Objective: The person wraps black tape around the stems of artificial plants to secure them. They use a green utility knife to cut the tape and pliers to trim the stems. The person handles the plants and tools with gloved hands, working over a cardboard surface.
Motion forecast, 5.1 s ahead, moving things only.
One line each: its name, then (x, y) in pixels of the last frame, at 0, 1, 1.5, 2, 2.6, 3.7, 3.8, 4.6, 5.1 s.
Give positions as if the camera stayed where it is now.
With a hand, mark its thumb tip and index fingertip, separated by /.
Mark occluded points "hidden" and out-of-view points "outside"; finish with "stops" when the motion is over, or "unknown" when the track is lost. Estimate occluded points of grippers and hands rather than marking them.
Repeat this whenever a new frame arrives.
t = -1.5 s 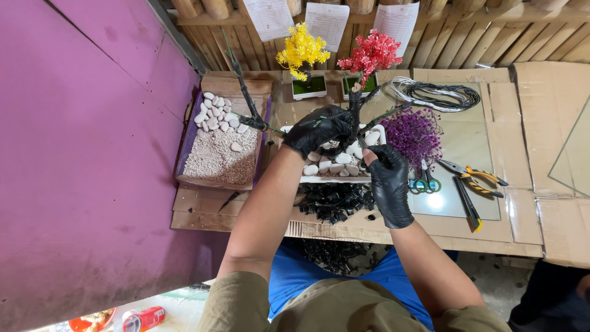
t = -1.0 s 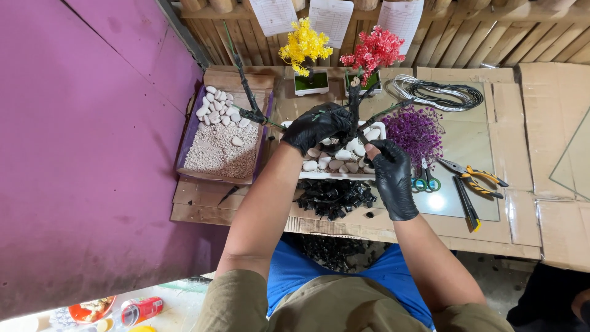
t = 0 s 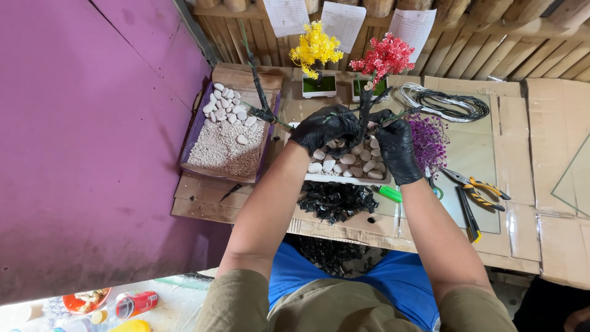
black tape strip: (371, 129) hidden hidden hidden (370, 133) (393, 168) (391, 171) (384, 182) (378, 172)
left hand: (363, 122)/(360, 120) (338, 103)/(355, 95) (357, 120)/(356, 114) (333, 96)/(341, 88) (356, 117)/(356, 116) (344, 134)/(351, 123) (344, 147)/(351, 137) (376, 177)/(375, 177) (375, 165)/(374, 162)
right hand: (367, 121)/(367, 118) (365, 110)/(369, 108) (368, 108)/(364, 109) (368, 118)/(366, 116) (367, 139)/(373, 131) (402, 169)/(401, 164) (400, 169)/(399, 165) (455, 173)/(450, 164) (377, 176)/(377, 177)

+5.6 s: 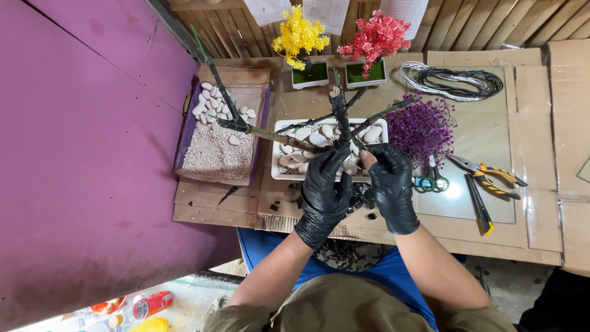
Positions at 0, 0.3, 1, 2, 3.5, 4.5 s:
left hand: (349, 165)/(346, 145) (349, 167)/(348, 142) (359, 170)/(352, 150) (340, 137)/(344, 122) (358, 113)/(353, 114) (353, 125)/(349, 127)

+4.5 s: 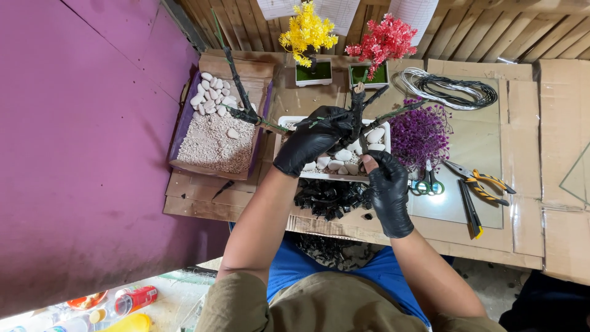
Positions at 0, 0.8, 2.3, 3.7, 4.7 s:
black tape strip: (363, 144) (367, 129) (367, 137) hidden (364, 146)
left hand: (363, 123)/(357, 126) (364, 120)/(362, 123) (353, 124)/(347, 125) (355, 120)/(345, 109) (359, 118)/(356, 112)
right hand: (364, 152)/(362, 153) (362, 116)/(361, 120) (376, 120)/(368, 124) (373, 77)/(360, 77) (371, 164)/(371, 162)

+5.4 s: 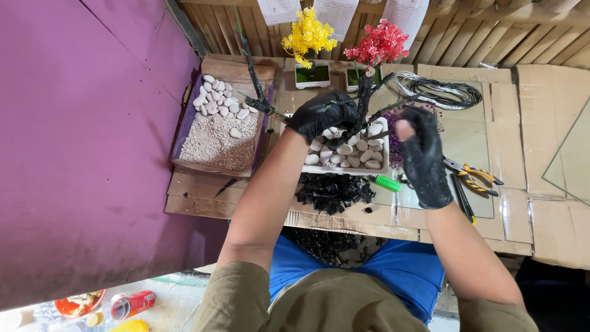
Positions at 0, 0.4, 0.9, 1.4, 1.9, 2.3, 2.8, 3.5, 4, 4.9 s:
black tape strip: (378, 136) (367, 151) (374, 123) (377, 146) (372, 131) (371, 131) (370, 126) (372, 118) (372, 110) (369, 109)
left hand: (361, 114)/(356, 113) (360, 115)/(357, 113) (363, 116)/(360, 114) (364, 118)/(362, 115) (362, 116)/(360, 114) (365, 115)/(361, 113) (366, 118)/(364, 116) (350, 107)/(348, 115) (370, 106)/(366, 110) (364, 101)/(361, 98)
right hand: (402, 124)/(396, 117) (371, 179)/(369, 170) (374, 123)/(373, 110) (383, 163)/(384, 159) (375, 135)/(378, 126) (371, 137)/(372, 141) (369, 129)/(369, 133) (367, 112)/(368, 115) (361, 105)/(367, 102) (368, 112)/(376, 105)

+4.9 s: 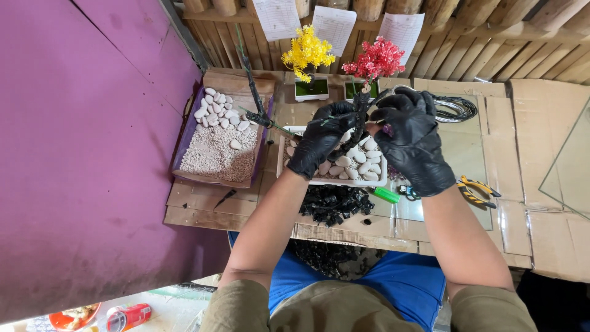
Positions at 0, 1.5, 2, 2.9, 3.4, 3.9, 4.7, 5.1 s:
black tape strip: (367, 124) (348, 167) (350, 159) (371, 158) (384, 153) (372, 144) (370, 149) (373, 142)
left hand: (362, 116)/(360, 112) (338, 167)/(346, 160) (338, 161)/(347, 155) (369, 146)/(371, 147) (382, 147)/(381, 149) (386, 149)/(386, 149) (365, 151)/(372, 154) (365, 145)/(368, 141)
right hand: (366, 127)/(374, 120) (365, 117)/(369, 116) (364, 119)/(365, 114) (377, 161)/(377, 159) (399, 160)/(394, 157) (368, 143)/(373, 137) (375, 139)/(379, 143) (368, 125)/(372, 121)

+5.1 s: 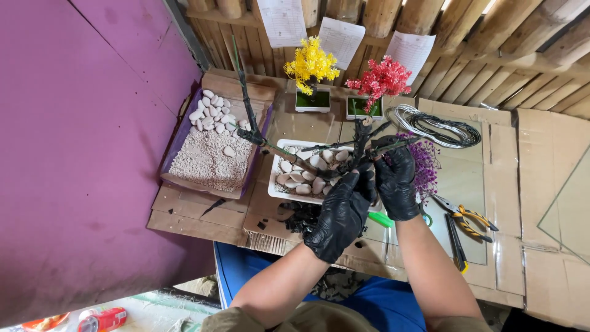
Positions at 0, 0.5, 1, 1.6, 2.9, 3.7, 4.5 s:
black tape strip: (369, 166) (374, 159) (372, 159) (370, 162) (374, 167) (366, 164) (363, 138)
left hand: (359, 168)/(363, 165) (366, 166)/(367, 164) (362, 164)/(364, 157) (364, 164)/(367, 160) (375, 157)/(377, 155) (367, 172)/(365, 167) (353, 147)/(348, 146)
right hand: (365, 148)/(369, 144) (371, 136)/(377, 129) (373, 138)/(372, 129) (351, 159)/(355, 146) (381, 179)/(382, 172) (366, 157)/(368, 158) (367, 136)/(362, 136)

